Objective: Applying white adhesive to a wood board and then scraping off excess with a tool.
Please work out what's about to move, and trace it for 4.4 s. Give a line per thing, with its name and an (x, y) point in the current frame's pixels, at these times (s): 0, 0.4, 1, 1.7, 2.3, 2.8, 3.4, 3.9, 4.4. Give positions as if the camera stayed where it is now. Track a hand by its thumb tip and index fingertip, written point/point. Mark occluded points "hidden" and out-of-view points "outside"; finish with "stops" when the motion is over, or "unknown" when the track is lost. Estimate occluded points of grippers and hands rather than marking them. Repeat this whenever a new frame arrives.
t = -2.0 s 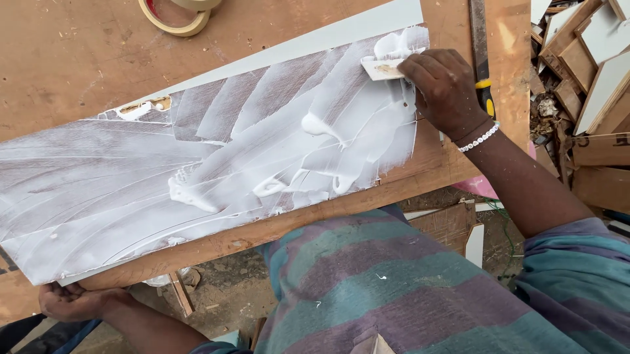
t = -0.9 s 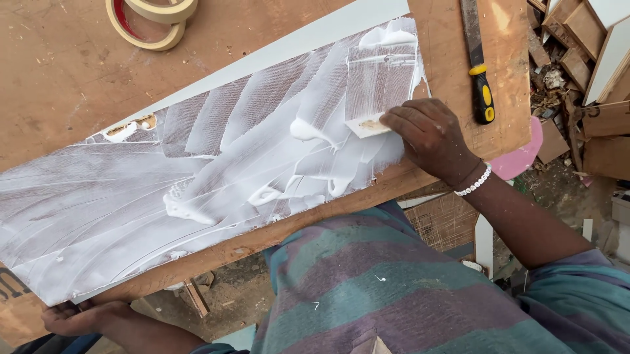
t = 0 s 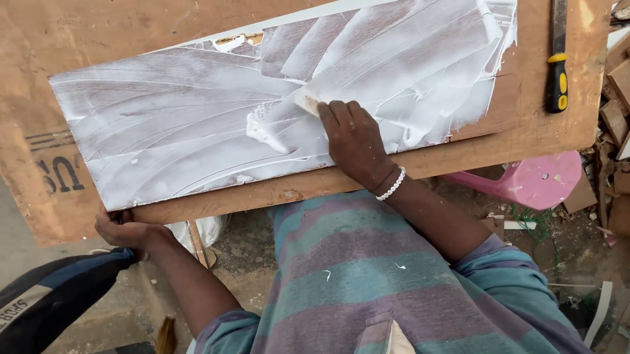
white rectangular spreader card: (310, 100) (403, 68) (210, 149) (378, 53) (159, 119) (393, 101) (287, 93) (247, 155) (347, 162)
long glue-coated wood board: (285, 103) (286, 106) (266, 106) (268, 112) (226, 123) (245, 123) (254, 117) (288, 98) (291, 102)
left hand: (96, 216)/(105, 202) (92, 209)/(107, 201) (93, 216)/(104, 202) (93, 212)/(106, 208) (87, 221)/(93, 207) (93, 218)/(99, 204) stops
right hand: (343, 115)/(334, 94) (399, 94)/(401, 80) (216, 132)/(208, 138) (378, 90)/(386, 84) (192, 144)/(173, 120) (384, 126)/(394, 121) (286, 100)/(287, 95) (278, 141)/(257, 145) (365, 151)/(346, 155)

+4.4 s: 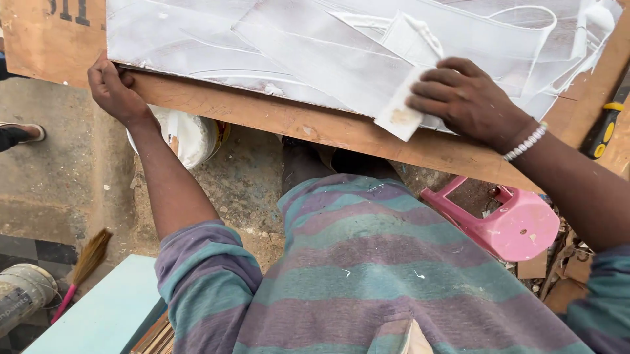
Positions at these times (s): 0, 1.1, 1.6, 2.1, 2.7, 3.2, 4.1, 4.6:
white rectangular spreader card: (404, 108) (555, 142) (525, 71) (579, 82) (557, 57) (571, 174) (518, 113) (484, 154)
long glue-coated wood board: (354, 39) hidden hidden (302, 40) (317, 36) (312, 47) (321, 46) (327, 42)
right hand: (428, 103)/(407, 100) (579, 148)/(563, 140) (553, 68)/(540, 71) (620, 82)/(600, 81) (609, 64)/(582, 59) (586, 180)/(578, 168) (536, 134)/(527, 115) (492, 171)/(483, 151)

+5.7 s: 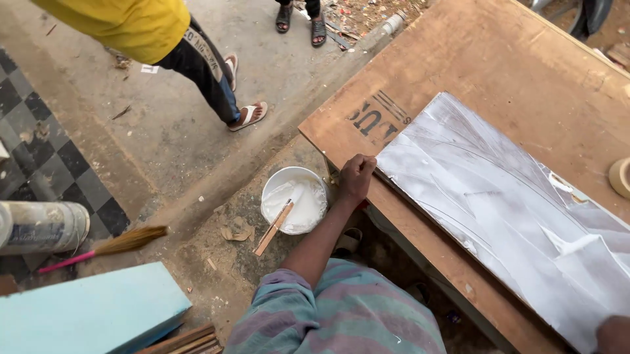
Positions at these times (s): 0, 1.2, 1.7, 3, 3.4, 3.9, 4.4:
white rectangular spreader card: hidden (537, 192) (616, 336) (465, 247) (575, 251) (526, 167) (453, 129)
long glue-coated wood board: (522, 226) (619, 251) (606, 249) (550, 221) stops
left hand: (373, 159)/(370, 162) (364, 160)/(364, 168) (367, 162)/(369, 168) (358, 152)/(369, 153) (358, 157)/(367, 156) (362, 161)/(369, 157) (369, 169)/(372, 159)
right hand: (604, 289)/(612, 288) (520, 213)/(534, 207) outside (470, 270)/(475, 254) (559, 268)/(577, 270) (518, 191)/(531, 177) (443, 146)/(452, 145)

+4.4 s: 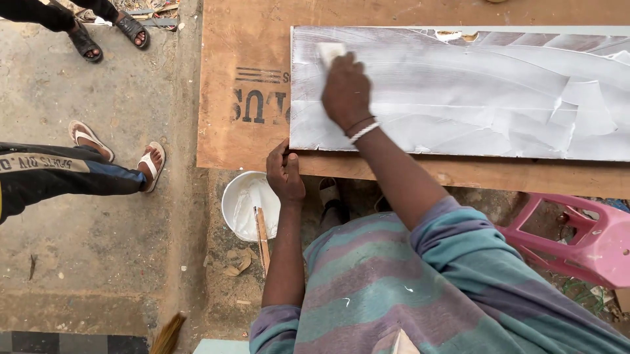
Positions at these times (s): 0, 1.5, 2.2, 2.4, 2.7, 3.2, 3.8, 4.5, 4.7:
white rectangular spreader card: (332, 54) outside outside outside (449, 65) (573, 82) outside outside outside
long glue-coated wood board: (472, 93) (517, 98) (489, 89) (488, 82) (501, 82) (499, 82) (482, 90) (472, 99) (476, 98)
left hand: (293, 154)/(287, 141) (291, 151)/(273, 141) (283, 149)/(276, 148) (285, 148)/(278, 147) (289, 146)/(283, 145) (288, 145)/(283, 146) (279, 148)/(274, 143) (279, 151)/(262, 147) (282, 150)/(264, 146)
right hand: (335, 77)/(342, 70) outside outside outside (456, 92)/(461, 72) (577, 103)/(587, 84) outside outside outside

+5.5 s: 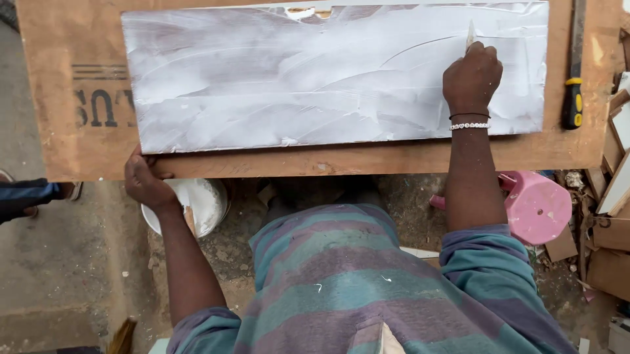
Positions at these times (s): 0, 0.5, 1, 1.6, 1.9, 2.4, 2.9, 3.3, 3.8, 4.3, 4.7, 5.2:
white rectangular spreader card: (471, 35) (150, 99) (111, 237) outside outside outside outside outside outside outside outside outside
long glue-coated wood board: (335, 77) (156, 140) stops
left hand: (133, 156)/(141, 142) (153, 190)/(148, 174) (237, 308)/(244, 311) outside outside outside outside outside outside outside outside outside
right hand: (458, 58)/(465, 53) (186, 107)/(177, 98) (189, 60)/(192, 50) outside outside outside outside outside outside outside outside outside

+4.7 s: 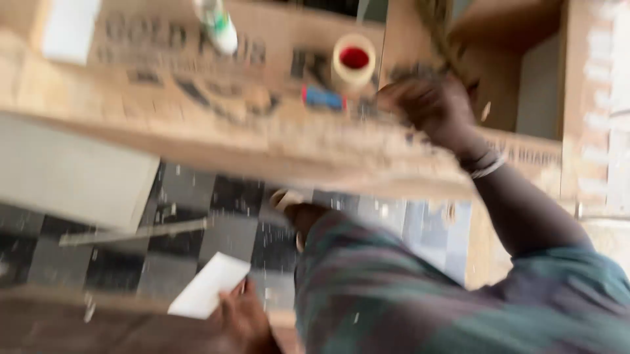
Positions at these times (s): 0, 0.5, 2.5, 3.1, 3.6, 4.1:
white rectangular spreader card: (210, 286) (137, 219) (508, 339) outside outside outside
metal putty knife with wooden handle: (427, 98) (412, 88) outside outside outside outside
left hand: (219, 291)/(225, 278) (145, 224)/(156, 225) (483, 331)/(486, 324) outside unknown
right hand: (396, 103)/(390, 109) (413, 100)/(427, 73) outside outside outside outside

